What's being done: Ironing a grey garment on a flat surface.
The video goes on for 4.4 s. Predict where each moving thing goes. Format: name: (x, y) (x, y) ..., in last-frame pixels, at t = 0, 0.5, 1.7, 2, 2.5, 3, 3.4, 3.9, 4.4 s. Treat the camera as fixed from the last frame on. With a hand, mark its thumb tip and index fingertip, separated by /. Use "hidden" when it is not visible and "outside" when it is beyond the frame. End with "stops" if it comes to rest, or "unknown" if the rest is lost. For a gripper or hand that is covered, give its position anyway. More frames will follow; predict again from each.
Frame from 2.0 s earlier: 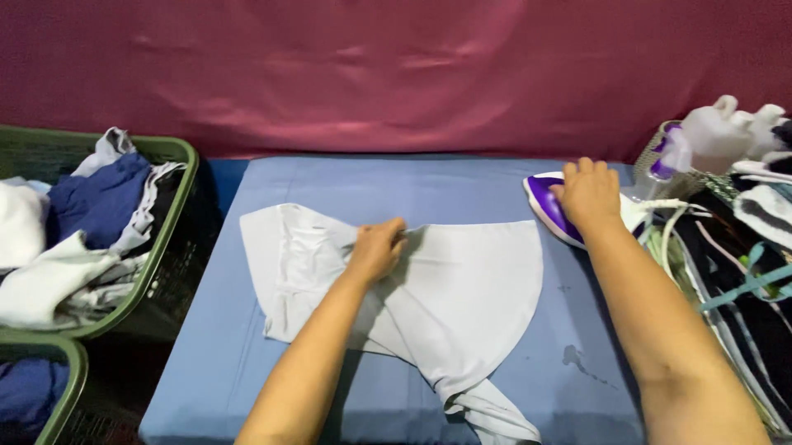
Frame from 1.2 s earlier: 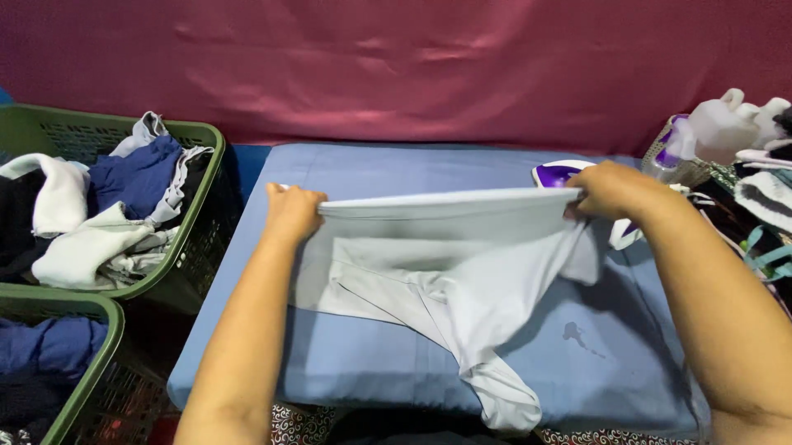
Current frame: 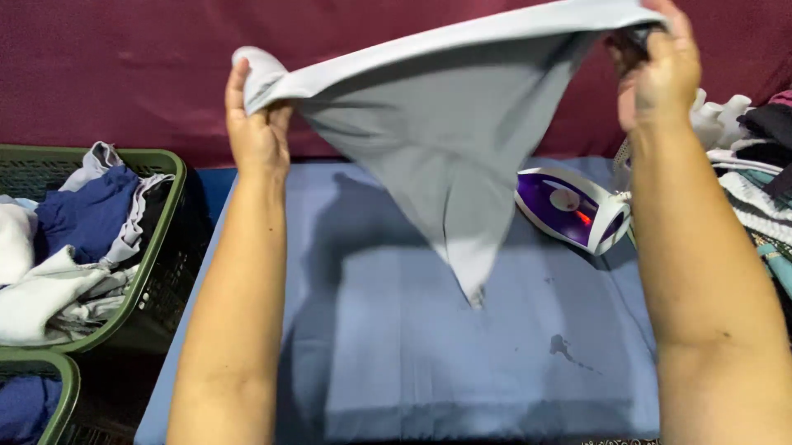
light grey garment: (445, 124) (418, 227) (423, 260) (436, 264) (421, 269) (421, 269) (421, 269) (394, 248) (396, 221)
purple and white iron: (569, 209) (569, 209) (569, 209) (569, 209) (585, 206) (559, 336) (523, 338) (414, 305) (321, 287)
left hand: (261, 88)/(241, 63) (277, 248)/(293, 233) (459, 345)/(462, 337) (517, 357)/(511, 310) (521, 392)/(530, 336) (414, 274)/(401, 236) (320, 243)/(297, 213) (257, 250)/(220, 245) (236, 249)/(225, 253)
right hand: (647, 32)/outside (592, 277)/(576, 259) (621, 312)/(633, 309) (621, 297)/(652, 287) (592, 187)/(607, 173) (540, 324)/(564, 300) (517, 328)/(548, 305) (404, 293)/(429, 272) (308, 278)/(331, 255)

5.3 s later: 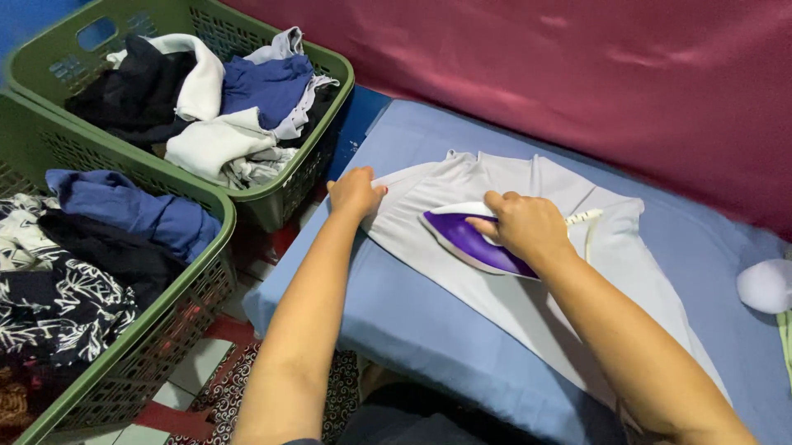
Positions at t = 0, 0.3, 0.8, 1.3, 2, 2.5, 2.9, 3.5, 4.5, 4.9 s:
light grey garment: (557, 241) (561, 242) (558, 244) (530, 285) (515, 268) stops
purple and white iron: (483, 239) (479, 221) (475, 213) (506, 239) (594, 289) (572, 254) (681, 353) (675, 279) (739, 382) (752, 395)
left hand: (386, 190)/(370, 182) (382, 189)/(369, 183) (380, 189)/(371, 184) (380, 189)/(371, 188) (467, 222)/(461, 192) (473, 227)/(461, 192) (474, 229)/(462, 194) (514, 270)/(510, 228) stops
right hand: (467, 227)/(496, 211) (465, 202)/(498, 195) (460, 194)/(489, 185) (491, 216)/(521, 206) (575, 267)/(611, 262) (553, 227)/(587, 228) (660, 328)/(701, 326) (661, 249)/(697, 253) (698, 348)/(738, 348) (718, 367)/(765, 371)

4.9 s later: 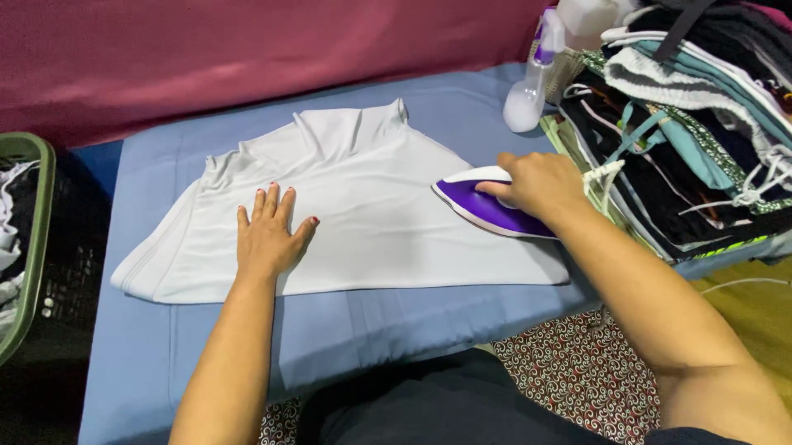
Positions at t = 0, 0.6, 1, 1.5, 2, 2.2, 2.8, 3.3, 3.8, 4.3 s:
light grey garment: (353, 213) (353, 213) (353, 213) (353, 213) (353, 213) (353, 213) (327, 212) (343, 222) (352, 214) (332, 225)
purple and white iron: (495, 204) (447, 200) (437, 182) (472, 231) (385, 181) (401, 188) (379, 179) (271, 190) (193, 199) (290, 182)
left hand: (315, 221)/(290, 188) (312, 224)/(288, 192) (310, 224)/(287, 193) (309, 223)/(285, 191) (304, 222)/(279, 190) (290, 220)/(265, 191) (188, 216)/(153, 210) (168, 206)/(158, 209) (159, 207)/(156, 213) (150, 211)/(143, 217)
right hand: (477, 197)/(507, 177) (434, 190)/(460, 167) (417, 164)/(447, 148) (459, 223)/(477, 193) (370, 167)/(398, 148) (386, 174)/(414, 156) (374, 173)/(395, 148) (273, 186)/(296, 159) (195, 196)/(219, 167) (278, 179)/(300, 157)

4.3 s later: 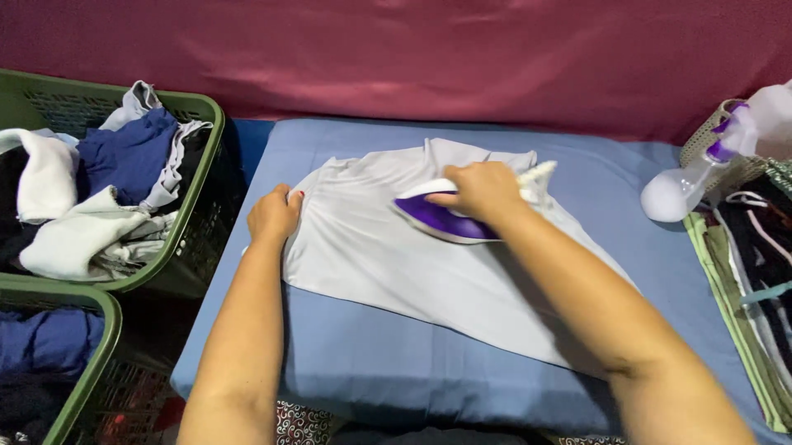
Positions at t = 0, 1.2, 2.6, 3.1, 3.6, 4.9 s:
light grey garment: (439, 250) (441, 252) (444, 245) (436, 241) (430, 270) (443, 264)
purple and white iron: (452, 213) (345, 245) (618, 191) (639, 192) stops
left hand: (299, 193)/(288, 195) (262, 220)/(251, 215) (278, 226)/(268, 215) (308, 208)/(304, 184) (275, 255)/(272, 245) (319, 201)/(291, 193)
right hand: (429, 202)/(452, 184) (351, 230)/(380, 206) (591, 164)/(629, 157) (545, 203)/(535, 191) (561, 320)/(554, 323) (534, 221)/(551, 220)

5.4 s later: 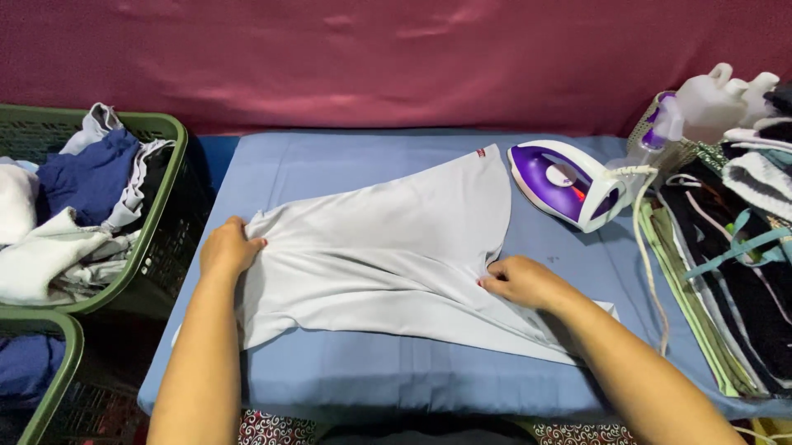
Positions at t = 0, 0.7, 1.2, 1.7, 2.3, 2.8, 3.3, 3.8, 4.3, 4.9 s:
light grey garment: (390, 260) (391, 263) (364, 267) (373, 268) (382, 254) (380, 259) (371, 260) (385, 267) stops
purple and white iron: (567, 183) (509, 163) (396, 231) (315, 219) (275, 208) (287, 210) (317, 216) (362, 203) (433, 207) (495, 188)
left hand: (267, 240)/(243, 222) (266, 215)/(247, 214) (249, 203)/(227, 203) (249, 206)/(228, 204) (246, 220)/(230, 209) (247, 215)/(230, 211) (237, 218)/(233, 210) (301, 215)/(295, 192) (308, 220)/(297, 193) (377, 220)/(370, 188)
right hand: (480, 281)/(495, 282) (515, 152)/(535, 139) (393, 228)/(425, 205) (312, 215)/(344, 191) (264, 195)/(295, 179) (274, 195)/(303, 175) (296, 199)/(324, 181) (345, 192)/(374, 175) (414, 198)/(439, 178) (483, 160)/(511, 157)

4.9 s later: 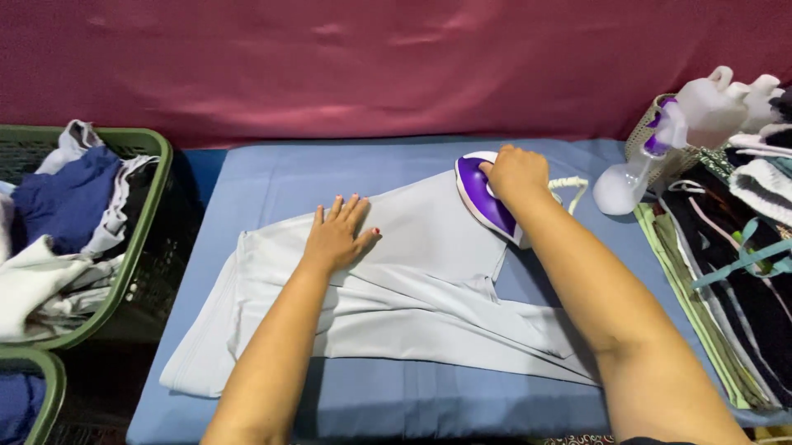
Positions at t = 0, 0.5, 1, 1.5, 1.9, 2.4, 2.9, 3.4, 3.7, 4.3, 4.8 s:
light grey garment: (390, 278) (390, 278) (390, 278) (390, 278) (390, 278) (390, 278) (390, 278) (390, 278) (389, 266) (403, 264) (467, 212)
purple and white iron: (493, 195) (499, 175) (507, 168) (500, 164) (489, 176) (454, 198) (472, 179) (571, 205) (629, 237) stops
left hand: (373, 231)/(365, 198) (376, 237)/(360, 203) (377, 236)/(361, 202) (374, 235)/(359, 201) (374, 235)/(359, 201) (373, 234)/(357, 200) (371, 232)/(354, 199) (304, 232)/(282, 204) (270, 251)/(227, 239) (265, 245)/(263, 232) (243, 191)/(242, 172)
right hand: (480, 167)/(509, 163) (485, 151)/(510, 150) (486, 149)/(512, 147) (474, 152)/(500, 143) (468, 167)/(492, 153) (439, 197)/(456, 178) (451, 162)/(477, 152) (558, 172)/(584, 154) (487, 246)/(521, 257) (524, 195)/(517, 196) (593, 100)/(590, 100)

